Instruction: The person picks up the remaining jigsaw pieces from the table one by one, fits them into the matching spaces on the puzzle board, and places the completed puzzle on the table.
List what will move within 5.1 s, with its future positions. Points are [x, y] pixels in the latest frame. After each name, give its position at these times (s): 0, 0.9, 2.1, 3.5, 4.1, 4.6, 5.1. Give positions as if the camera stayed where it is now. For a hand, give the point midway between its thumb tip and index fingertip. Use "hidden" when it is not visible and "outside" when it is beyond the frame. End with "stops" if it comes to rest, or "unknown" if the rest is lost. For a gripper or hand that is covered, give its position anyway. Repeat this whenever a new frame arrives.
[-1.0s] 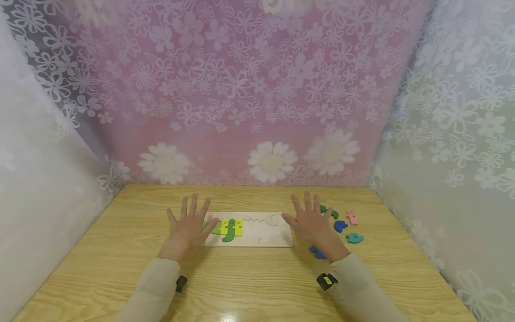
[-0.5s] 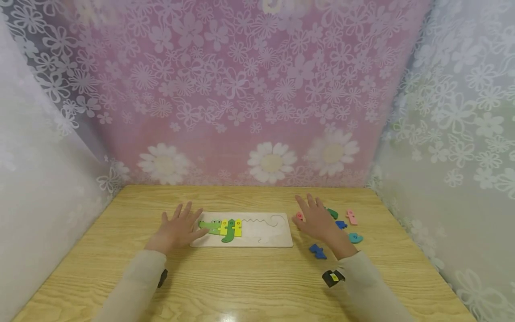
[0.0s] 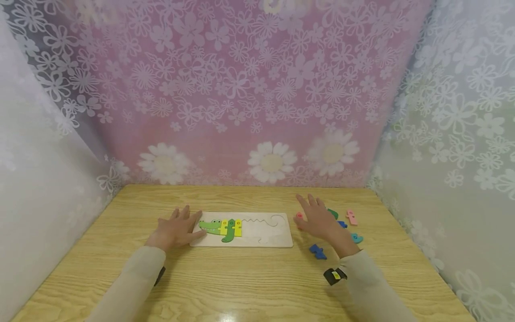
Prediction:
orange-red jigsaw piece: hidden hidden hidden [322, 229] [322, 229] [321, 229] [300, 223]

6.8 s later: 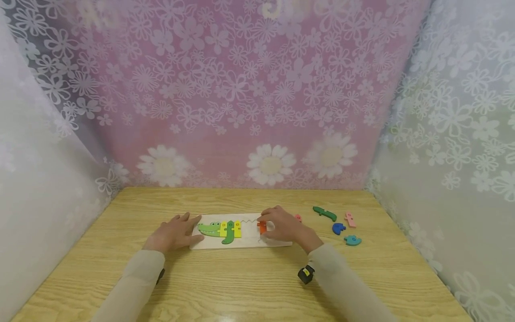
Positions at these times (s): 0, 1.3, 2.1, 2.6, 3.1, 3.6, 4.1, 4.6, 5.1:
orange-red jigsaw piece: [262, 227] [252, 229] [247, 230] stops
right hand: [265, 228] [256, 228] [250, 230] stops

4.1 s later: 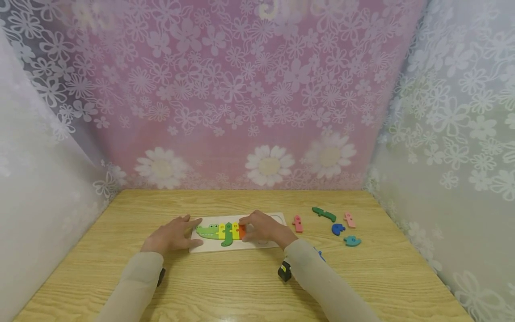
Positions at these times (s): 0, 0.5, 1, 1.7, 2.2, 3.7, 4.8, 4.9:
right hand: [246, 232] [246, 231] [248, 230] [287, 216] [320, 215] [349, 219] [315, 209] [310, 209]

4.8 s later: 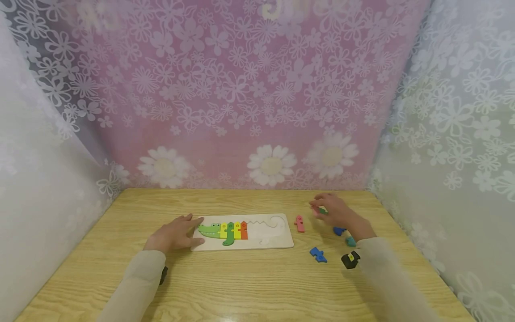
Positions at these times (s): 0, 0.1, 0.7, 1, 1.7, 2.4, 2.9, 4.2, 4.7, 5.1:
light pink jigsaw piece: hidden hidden [292, 217] [284, 220] [272, 223] [262, 225] [256, 227] [251, 231] stops
right hand: [317, 209] [313, 209] [292, 215] [286, 216] [275, 219] [265, 224] [260, 226] [253, 231] stops

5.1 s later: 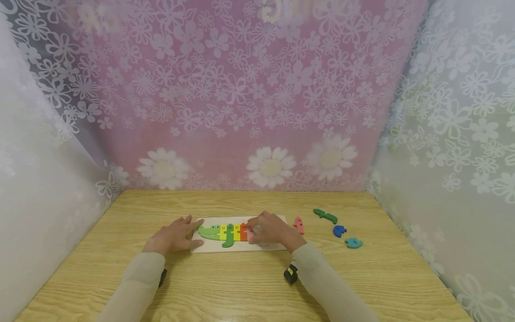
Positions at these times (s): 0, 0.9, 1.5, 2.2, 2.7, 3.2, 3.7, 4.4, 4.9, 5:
right hand: [253, 234] [254, 233] [254, 233] [255, 233] [255, 234] [264, 227] [289, 221] [302, 228] stops

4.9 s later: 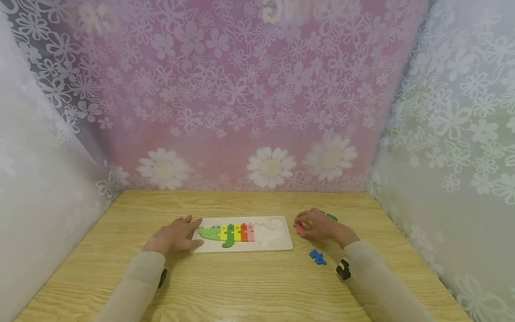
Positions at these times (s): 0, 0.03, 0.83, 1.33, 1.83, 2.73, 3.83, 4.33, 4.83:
coral pink jigsaw piece: [299, 227] [299, 227] [296, 227] [292, 224] [285, 222] [270, 226] [261, 230] stops
right hand: [301, 228] [301, 228] [298, 224] [295, 220] [288, 221] [272, 226] [262, 231] [259, 232] unknown

